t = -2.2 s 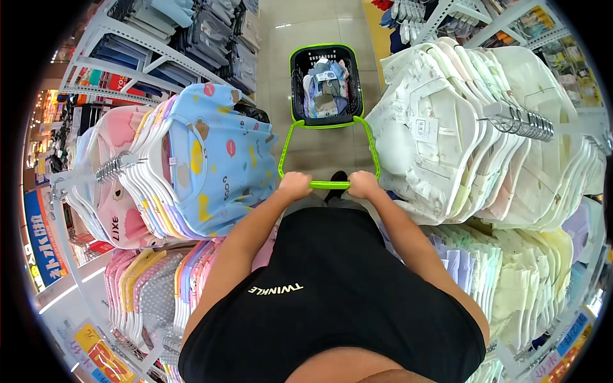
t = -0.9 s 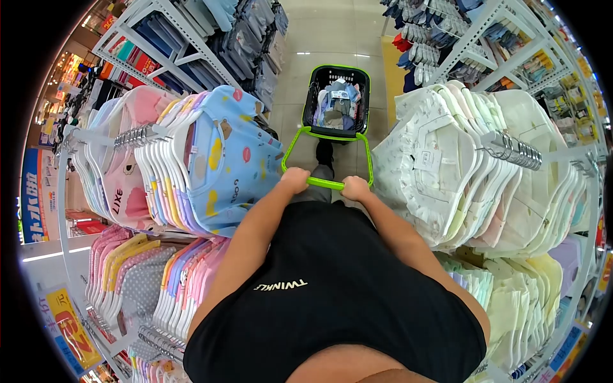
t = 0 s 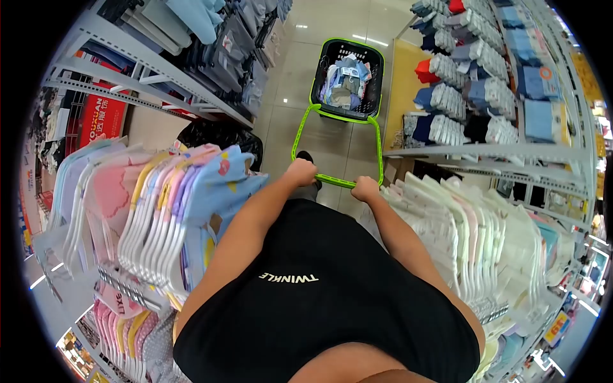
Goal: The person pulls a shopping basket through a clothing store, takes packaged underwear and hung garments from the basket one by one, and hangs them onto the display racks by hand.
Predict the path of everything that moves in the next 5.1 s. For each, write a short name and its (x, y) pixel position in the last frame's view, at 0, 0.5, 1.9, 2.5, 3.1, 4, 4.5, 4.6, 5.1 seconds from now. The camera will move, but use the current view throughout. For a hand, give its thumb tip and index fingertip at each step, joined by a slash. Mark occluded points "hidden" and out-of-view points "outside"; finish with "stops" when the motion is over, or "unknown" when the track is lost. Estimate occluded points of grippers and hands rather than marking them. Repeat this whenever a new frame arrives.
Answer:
black shopping basket with green handle: (348, 81) (348, 53) (343, 58) (344, 43) (349, 62) (358, 46) (360, 52) stops
left hand: (313, 181)/(308, 177) (336, 134)/(334, 129) (344, 153)/(327, 148) (328, 120)/(316, 114) (348, 154)/(335, 148) (438, 51)/(442, 66) outside/(516, 63) outside/(488, 28) outside
right hand: (357, 189)/(356, 187) (379, 141)/(379, 136) (374, 161)/(377, 161) (358, 131)/(363, 128) (379, 161)/(378, 156) (380, 134)/(382, 133) (410, 143)/(407, 140) (411, 146)/(409, 143) (416, 160)/(416, 158)

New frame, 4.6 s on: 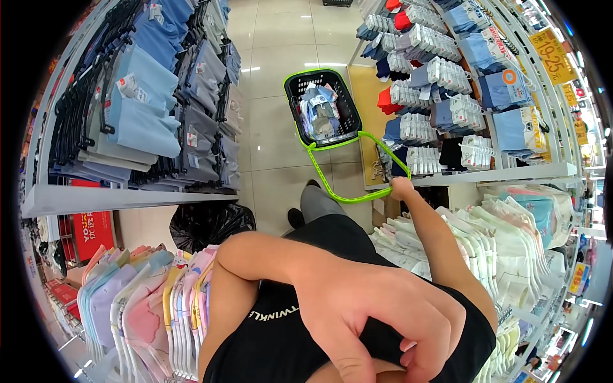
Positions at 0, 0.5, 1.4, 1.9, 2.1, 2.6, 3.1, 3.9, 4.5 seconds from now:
black shopping basket with green handle: (323, 109) (326, 101) (338, 89) (341, 80) (341, 93) (345, 125) (344, 144) (350, 145) (344, 149)
left hand: outside/(405, 378) (341, 14)/(398, 57) (341, 51)/(338, 55) (273, 69)/(271, 71) (273, 79)/(271, 81) (295, 95)/(292, 97) (287, 98)/(283, 99) (279, 105)/(275, 106) (295, 95)/(292, 96)
right hand: (395, 192)/(392, 188) (402, 201)/(402, 199) (396, 192)/(406, 198) (372, 174)/(368, 179) (362, 198)/(358, 202) (364, 233)/(358, 235) (378, 248)/(372, 252) (387, 241)/(382, 247) (372, 267)/(376, 280)

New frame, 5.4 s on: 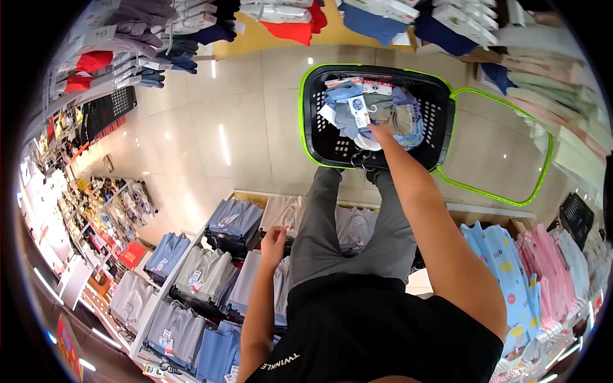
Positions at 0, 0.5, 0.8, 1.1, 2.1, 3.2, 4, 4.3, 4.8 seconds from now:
blue-gray underwear pack with COOL label: (352, 111) (354, 107) (372, 132) (237, 306) hidden hidden hidden hidden hidden
left hand: (284, 230)/(284, 232) (298, 228)/(298, 227) (306, 223)/(296, 206) (179, 339)/(138, 262) unknown
right hand: (367, 124)/(376, 126) (368, 116)/(373, 114) (400, 146)/(405, 130) (293, 367)/(279, 325) unknown

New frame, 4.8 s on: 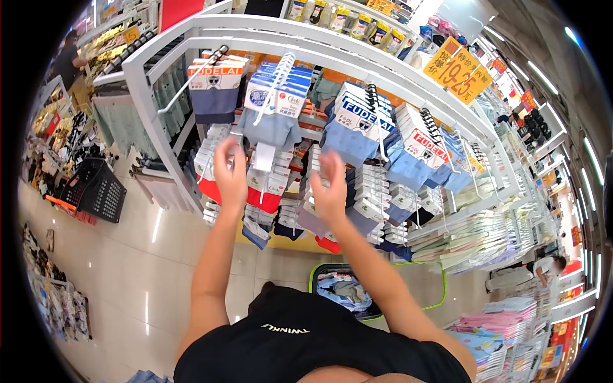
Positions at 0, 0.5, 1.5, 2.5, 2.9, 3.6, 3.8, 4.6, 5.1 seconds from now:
dotted gray underwear pack with red FUDELAI label: hidden hidden (343, 286) (390, 275) (407, 254) (436, 188) (432, 182) (416, 159) (418, 163)
left hand: (240, 150)/(235, 141) (316, 288)/(316, 286) (287, 314)/(283, 315) (378, 272)/(365, 257) (401, 252)/(398, 245) (436, 182)/(430, 172) (429, 175)/(423, 167) (415, 146)/(407, 139) (413, 153)/(405, 147)
right hand: (315, 174)/(329, 155) (365, 310)/(365, 308) (351, 281)/(354, 282) (403, 280)/(404, 275) (422, 259)/(420, 249) (457, 191)/(453, 181) (454, 184)/(449, 176) (435, 161)/(432, 155) (434, 170)/(431, 165)

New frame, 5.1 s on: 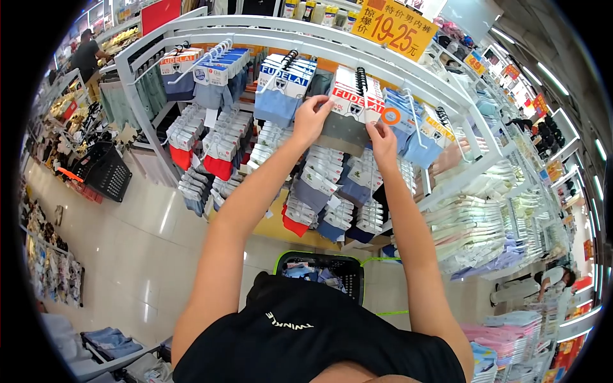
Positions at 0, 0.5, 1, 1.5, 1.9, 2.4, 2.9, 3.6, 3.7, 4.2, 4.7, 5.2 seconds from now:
khaki underwear pack with blue FUDELAI label: (333, 289) (333, 289) (333, 289) (333, 289) (324, 289) (342, 281) (387, 265) (348, 222) (348, 222) (351, 226) (329, 210) (287, 134)
left hand: (331, 104)/(327, 101) (283, 245)/(283, 248) (255, 291)/(251, 293) (262, 296)/(261, 298) (270, 304)/(269, 305) (292, 301)/(291, 301) (371, 260)/(367, 235) (325, 211)/(323, 204) (324, 210)/(323, 204) (326, 212)/(327, 207) (303, 195)/(305, 190) (262, 118)/(268, 115)
right hand: (369, 125)/(370, 124) (342, 260)/(340, 258) (347, 320)/(346, 325) (338, 297)/(337, 299) (336, 287)/(333, 296) (344, 285)/(346, 286) (399, 270)/(400, 263) (377, 219)/(372, 210) (379, 219)/(373, 210) (381, 222)/(377, 214) (358, 206)/(355, 195) (314, 125)/(314, 119)

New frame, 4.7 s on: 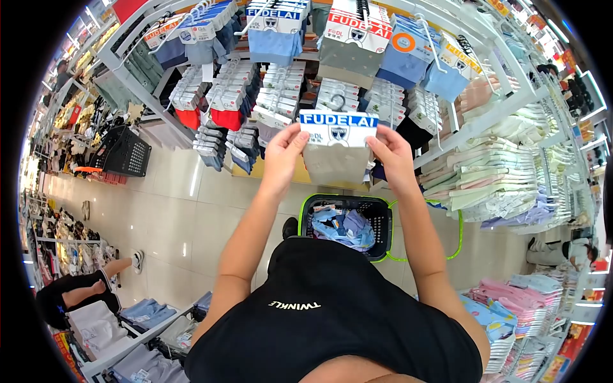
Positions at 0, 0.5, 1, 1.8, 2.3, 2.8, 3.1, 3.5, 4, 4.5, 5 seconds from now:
khaki underwear pack with blue FUDELAI label: (337, 146) (282, 69) (270, 45) (266, 36) (270, 31) (266, 36) stops
left hand: (305, 132)/(309, 126) (252, 58)/(260, 55) (245, 33)/(253, 30) (245, 22)/(243, 18) (250, 19)/(250, 17) (248, 8)/(249, 3) (246, 8)/(262, 4) outside outside (254, 4)/outside (215, 49)/(221, 39)
right hand: (370, 139)/(367, 127) (308, 55)/(309, 49) (293, 31)/(296, 28) (296, 23)/(304, 19) (298, 19)/(304, 17) (287, 8)/(313, 8) (291, 5)/(304, 5) outside/(318, 0) (290, 2)/outside (289, 4)/outside (283, 59)/(309, 38)

